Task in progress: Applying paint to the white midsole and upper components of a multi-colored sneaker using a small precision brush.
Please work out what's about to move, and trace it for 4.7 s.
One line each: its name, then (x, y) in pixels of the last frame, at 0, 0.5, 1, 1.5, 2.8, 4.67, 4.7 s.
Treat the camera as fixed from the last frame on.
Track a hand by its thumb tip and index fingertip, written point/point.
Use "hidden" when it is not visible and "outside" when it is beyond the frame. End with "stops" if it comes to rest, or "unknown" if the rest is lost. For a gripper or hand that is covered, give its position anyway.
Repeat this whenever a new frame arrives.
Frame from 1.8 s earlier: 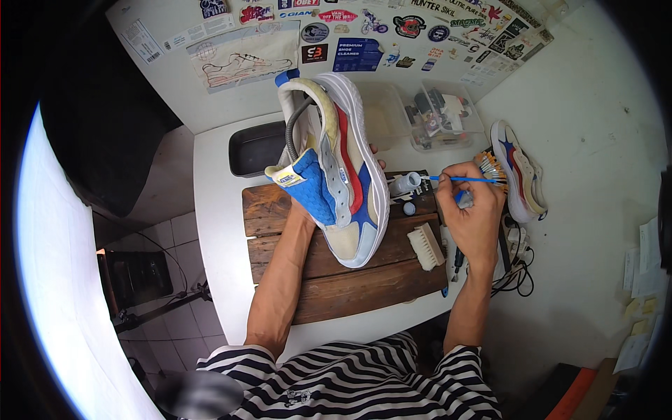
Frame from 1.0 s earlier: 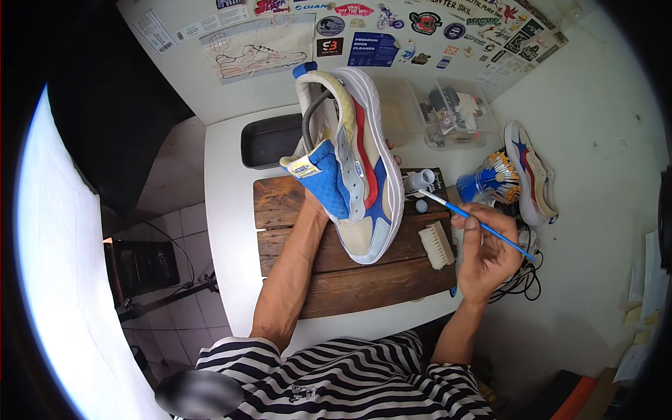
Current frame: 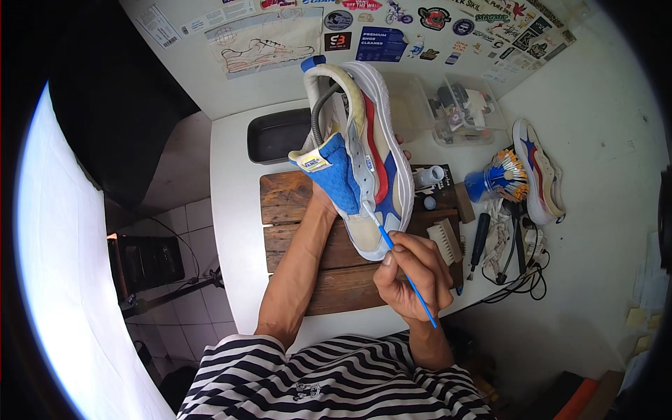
thin blue paintbrush: (400, 264) (401, 258) (399, 265) (397, 260) (406, 260) (438, 222) (438, 224)
left hand: (339, 134)/(387, 133) (341, 134)/(386, 131) (338, 134)/(384, 129) (339, 133)/(386, 130) (335, 133)/(383, 126) (356, 141)/(396, 137) (358, 141)/(397, 137)
right hand: (391, 250)/(400, 241) (389, 247)/(400, 240) (388, 250)/(397, 244) (388, 249)/(396, 245) (394, 246)/(404, 239) (409, 215)/(417, 210) (411, 215)/(420, 210)

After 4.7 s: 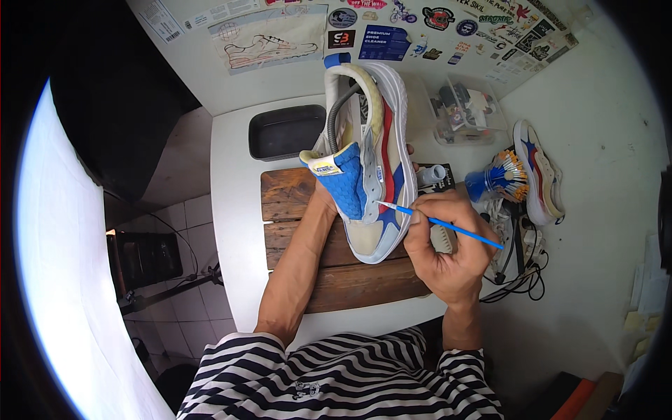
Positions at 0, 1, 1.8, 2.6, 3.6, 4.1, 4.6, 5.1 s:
thin blue paintbrush: (440, 223) (411, 257) (415, 249) (485, 227) (468, 162) (485, 169) (486, 188) (418, 264)
left hand: (359, 139)/(398, 135) (337, 130)/(388, 126) (335, 130)/(386, 126) (333, 129)/(383, 123) (337, 130)/(386, 125) (335, 129)/(385, 123) (335, 129)/(385, 126) (336, 130)/(387, 128)
right hand: (412, 213)/(422, 209) (396, 237)/(404, 232) (399, 234)/(409, 228) (474, 217)/(485, 213) (454, 163)/(461, 169) (472, 167)/(477, 170) (474, 187)/(478, 181) (411, 250)/(422, 244)

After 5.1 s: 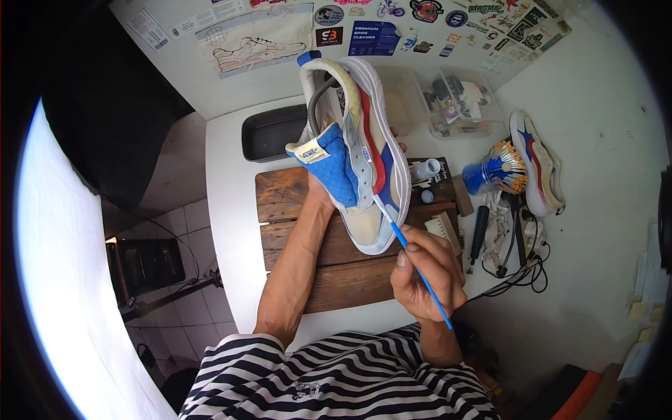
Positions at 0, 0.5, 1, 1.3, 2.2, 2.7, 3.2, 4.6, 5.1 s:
thin blue paintbrush: (414, 261) (398, 257) (397, 259) (397, 254) (401, 263) stops
right hand: (406, 247)/(417, 240) (387, 241)/(396, 238) (387, 245)/(394, 241) (389, 242)/(397, 237) (391, 244)/(397, 242) (393, 244)/(399, 239) (394, 245)/(399, 240) (397, 242)/(405, 237) (395, 244)/(402, 241)

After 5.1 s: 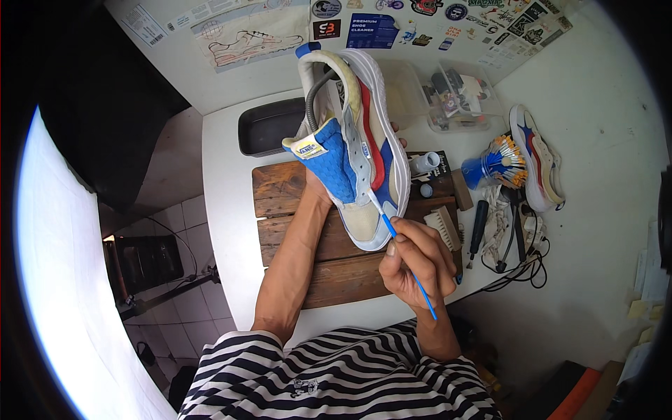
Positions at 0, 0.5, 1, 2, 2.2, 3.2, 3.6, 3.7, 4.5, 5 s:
thin blue paintbrush: (403, 254) (397, 255) (402, 254) (509, 200) (504, 169) (480, 152) (477, 168) (479, 172) (438, 236) (423, 243)
right hand: (395, 238)/(402, 236) (387, 239)/(395, 235) (391, 238)/(402, 231) (503, 197)/(512, 192) (494, 163)/(499, 165) (468, 150)/(474, 156) (463, 166)/(468, 162) (465, 170)/(469, 166) (430, 234)/(439, 225) (412, 238)/(421, 230)

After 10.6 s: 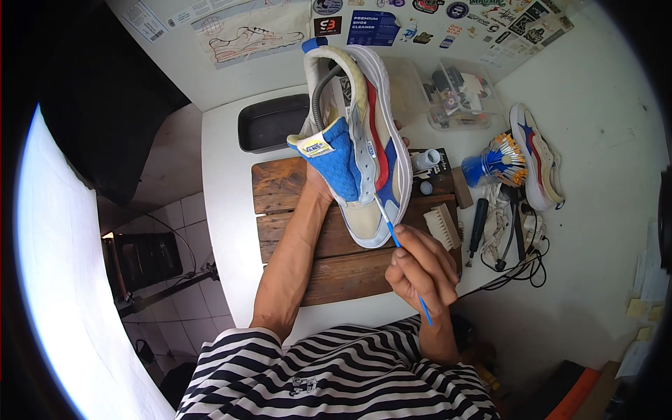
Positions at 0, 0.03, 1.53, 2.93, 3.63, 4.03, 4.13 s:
thin blue paintbrush: (403, 259) (402, 257) (396, 257) (396, 259) (514, 232) (522, 200) (530, 196)
left hand: (332, 117)/(382, 115) (332, 117)/(381, 115) (329, 119)/(382, 119) (332, 117)/(383, 116) (311, 127)/(348, 122) stops
right hand: (400, 247)/(404, 246) (397, 247)/(401, 246) (387, 248)/(391, 246) (391, 249)/(396, 247) (522, 242)/(523, 230) (524, 206)/(526, 193) (525, 199)/(528, 188)

